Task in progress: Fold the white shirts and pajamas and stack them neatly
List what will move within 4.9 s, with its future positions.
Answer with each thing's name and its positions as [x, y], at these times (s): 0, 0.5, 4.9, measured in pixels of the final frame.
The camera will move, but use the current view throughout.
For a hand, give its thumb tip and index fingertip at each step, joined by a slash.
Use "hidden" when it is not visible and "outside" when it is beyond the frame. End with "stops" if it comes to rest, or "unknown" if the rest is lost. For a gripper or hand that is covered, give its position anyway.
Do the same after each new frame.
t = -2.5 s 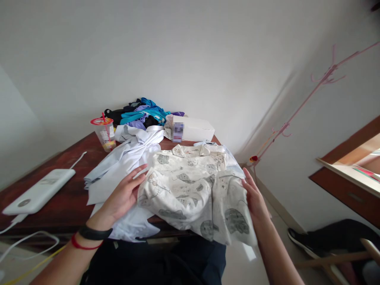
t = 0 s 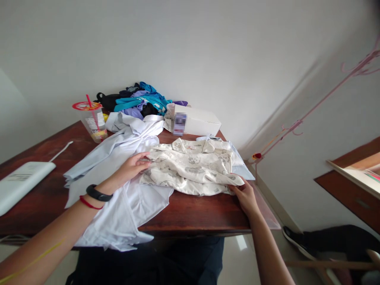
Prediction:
white cartoon-print pajama dress: [191, 168] [192, 168] [184, 200]
left hand: [153, 164]/[152, 155] [154, 164]/[152, 156] outside
right hand: [228, 183]/[229, 175] [228, 183]/[230, 175] [269, 229]/[255, 225]

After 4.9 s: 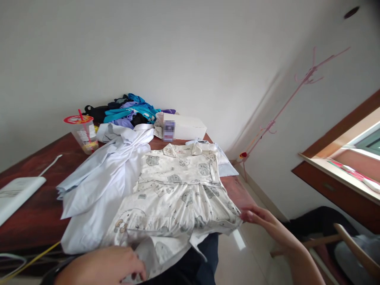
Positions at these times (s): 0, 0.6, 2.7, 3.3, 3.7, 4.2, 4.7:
white cartoon-print pajama dress: [177, 198] [179, 196] [165, 205] [171, 204] [169, 202] [172, 193] [172, 193]
left hand: outside [211, 166]/[221, 168] [190, 148]/[189, 149] [203, 142]/[204, 137] [191, 145]/[189, 142] [208, 206]/[202, 211] [207, 204]/[199, 204]
right hand: [248, 211]/[239, 212] [232, 210]/[240, 219] [184, 276]/[181, 272] outside [189, 280]/[186, 270] [215, 200]/[215, 202] [201, 210]/[210, 216]

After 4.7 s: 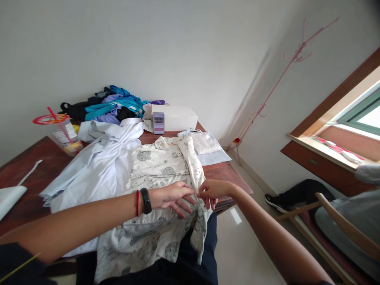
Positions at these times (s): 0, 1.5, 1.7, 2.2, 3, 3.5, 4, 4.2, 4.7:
white cartoon-print pajama dress: [165, 186] [163, 202] [163, 203] [165, 198] [166, 195] [169, 192] [170, 192] [171, 192] [173, 187]
left hand: [200, 192]/[193, 193] [204, 204]/[204, 201] [200, 207]/[199, 203] [198, 190]/[199, 183] [190, 152]/[184, 145] [187, 144]/[185, 141] [187, 148]/[186, 141] [188, 149]/[187, 142] [186, 146]/[186, 141]
right hand: [195, 198]/[204, 202] [208, 214]/[210, 218] [212, 217]/[211, 219] [213, 205]/[214, 215] [215, 203]/[216, 214] [218, 201]/[217, 209] [211, 183]/[212, 187] [203, 165]/[203, 166] [192, 141]/[192, 139]

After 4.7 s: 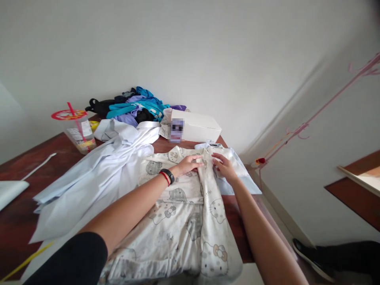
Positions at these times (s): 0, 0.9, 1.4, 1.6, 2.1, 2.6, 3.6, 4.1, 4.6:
white cartoon-print pajama dress: [181, 214] [187, 196] [186, 202] [185, 203] [185, 204] [184, 206] [180, 215] [175, 206] [175, 206]
left hand: [205, 165]/[205, 156] [201, 159]/[203, 155] [200, 157]/[201, 155] [201, 157]/[201, 156] [204, 170]/[204, 155] [203, 170]/[204, 159] [212, 181]/[212, 163] [216, 208]/[213, 186] [241, 265]/[248, 237]
right hand: [212, 158]/[212, 155] [203, 166]/[210, 157] [204, 166]/[210, 157] [209, 161]/[213, 157] [210, 163]/[212, 160] [210, 167]/[213, 158] [210, 166]/[204, 158] [207, 170]/[203, 159] [200, 171]/[202, 159]

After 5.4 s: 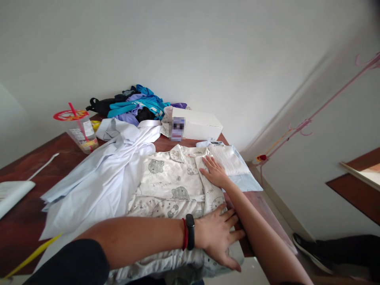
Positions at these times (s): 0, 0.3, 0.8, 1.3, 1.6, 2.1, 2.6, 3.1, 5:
white cartoon-print pajama dress: [178, 206] [178, 206] [179, 209] [178, 210] [183, 209] [194, 212] [195, 208] [197, 215] [206, 214]
left hand: [239, 268]/[244, 232] [243, 267]/[241, 236] [160, 154]/[156, 147] [158, 163]/[159, 153] [176, 155]/[176, 154] [201, 157]/[199, 158] [190, 153]/[192, 150] [186, 188]/[184, 182] outside
right hand: [201, 169]/[202, 158] [201, 168]/[202, 158] [200, 168]/[202, 158] [200, 168]/[202, 158] [201, 168]/[202, 158] [200, 165]/[198, 165] [193, 171]/[191, 165] [191, 171]/[191, 166] [208, 161]/[205, 161]

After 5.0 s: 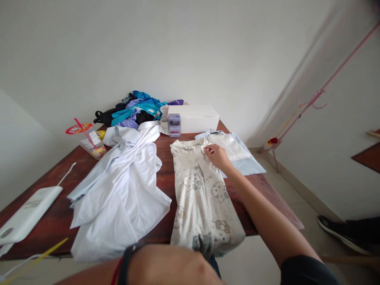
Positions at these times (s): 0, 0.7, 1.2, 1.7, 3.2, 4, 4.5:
white cartoon-print pajama dress: [201, 198] [201, 197] [202, 192] [202, 196] [195, 204] [196, 206] [197, 200]
left hand: outside [183, 149]/[176, 145] [175, 143]/[175, 135] [196, 165]/[197, 155] [198, 194]/[204, 194] [205, 200]/[210, 181] [208, 215]/[212, 214]
right hand: [205, 151]/[203, 152] [206, 153]/[212, 146] [206, 141]/[208, 142] [204, 147]/[207, 143] [205, 226]/[213, 228] [216, 238]/[220, 246] [227, 241]/[236, 257]

